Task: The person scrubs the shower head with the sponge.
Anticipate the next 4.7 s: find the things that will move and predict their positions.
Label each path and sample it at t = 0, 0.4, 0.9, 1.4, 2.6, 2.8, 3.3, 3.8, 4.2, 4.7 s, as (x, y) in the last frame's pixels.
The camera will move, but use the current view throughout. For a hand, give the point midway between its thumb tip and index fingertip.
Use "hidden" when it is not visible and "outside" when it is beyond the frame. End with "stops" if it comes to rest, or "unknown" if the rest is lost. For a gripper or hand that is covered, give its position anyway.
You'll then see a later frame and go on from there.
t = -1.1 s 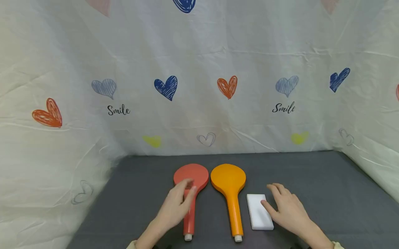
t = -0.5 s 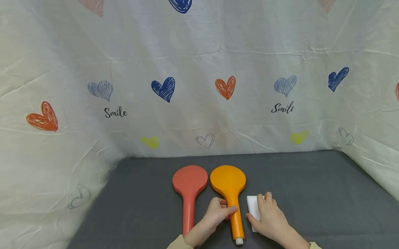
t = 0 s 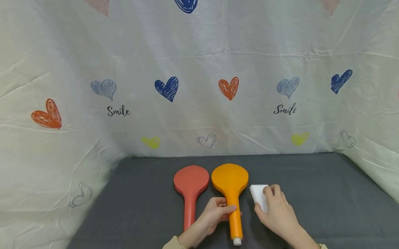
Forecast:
orange shower head: (232, 192) (239, 169) (238, 182) (235, 180) (232, 162) (232, 169) (229, 176) (239, 161) (235, 180) (237, 172)
white sponge: (260, 199) (227, 182) (247, 140) (238, 138) (248, 140) (250, 140) (236, 163) (214, 173) (240, 142) (255, 139)
left hand: (224, 201) (224, 197) (226, 198) (223, 195) (221, 188) (222, 188) (220, 186) (225, 194) (227, 194) (226, 191)
right hand: (245, 195) (217, 188) (227, 149) (222, 148) unknown

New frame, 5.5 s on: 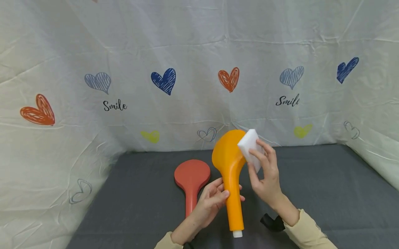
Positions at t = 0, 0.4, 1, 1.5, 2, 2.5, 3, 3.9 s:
orange shower head: (231, 169) (232, 170) (233, 168) (237, 171) (241, 174) (240, 168) (241, 171) (238, 172)
white sponge: (251, 149) (256, 143) (261, 154) (270, 146) (268, 134) (278, 144) (274, 140) (273, 145)
left hand: (220, 180) (222, 184) (222, 184) (222, 185) (222, 185) (216, 179) (216, 181) (210, 180)
right hand: (235, 157) (243, 147) (248, 154) (260, 144) (259, 134) (266, 140) (261, 140) (257, 144)

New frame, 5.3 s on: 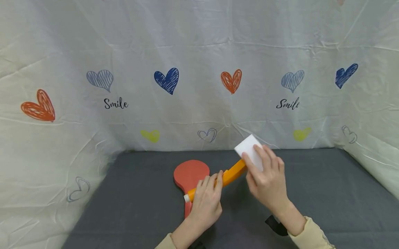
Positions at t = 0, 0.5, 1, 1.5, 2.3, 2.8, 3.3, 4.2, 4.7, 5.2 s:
orange shower head: (235, 172) (236, 173) (233, 171) (241, 179) (241, 182) (240, 180) (237, 174) (242, 181) (232, 171) (231, 184)
white sponge: (251, 151) (260, 148) (262, 158) (253, 149) (261, 144) (258, 147) (249, 162) (254, 146) (231, 199) (236, 171)
left hand: (208, 181) (215, 181) (219, 180) (227, 184) (229, 188) (228, 186) (225, 182) (230, 186) (218, 180) (218, 178)
right hand: (233, 161) (242, 155) (247, 159) (235, 154) (241, 150) (241, 153) (235, 165) (236, 152) (221, 209) (221, 183)

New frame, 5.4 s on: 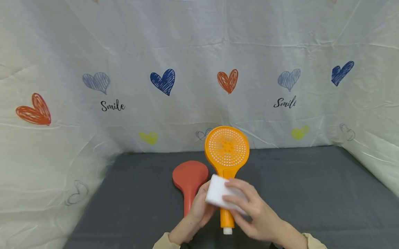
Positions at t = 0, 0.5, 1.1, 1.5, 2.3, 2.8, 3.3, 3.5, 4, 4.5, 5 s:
orange shower head: (227, 169) (228, 154) (221, 169) (221, 167) (221, 167) (225, 169) (227, 170) (226, 171) (221, 166) (221, 166) (224, 171)
white sponge: (224, 193) (233, 177) (232, 195) (232, 206) (231, 222) (237, 191) (236, 189) (240, 172) (229, 213) (228, 208) (239, 171)
right hand: (215, 203) (219, 190) (220, 203) (218, 207) (220, 221) (223, 198) (222, 197) (225, 178) (217, 213) (216, 212) (221, 180)

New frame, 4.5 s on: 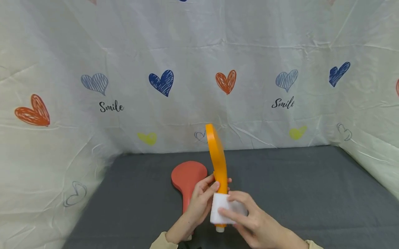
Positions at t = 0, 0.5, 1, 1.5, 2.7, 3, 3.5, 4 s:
white sponge: (227, 209) (237, 172) (227, 203) (223, 218) (233, 175) (222, 223) (234, 175) (228, 195)
right hand: (215, 212) (220, 181) (216, 208) (212, 220) (217, 186) (212, 224) (218, 184) (216, 201)

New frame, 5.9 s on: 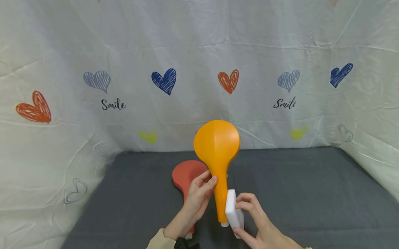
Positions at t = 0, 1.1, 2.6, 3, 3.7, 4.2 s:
orange shower head: (218, 163) (228, 170) (233, 180) (233, 183) stops
white sponge: (234, 212) (243, 174) (256, 203) (256, 204) (256, 205) (257, 208)
left hand: (207, 171) (216, 177) (222, 183) (223, 185) (214, 182) (169, 184)
right hand: (221, 208) (228, 185) (240, 198) stops

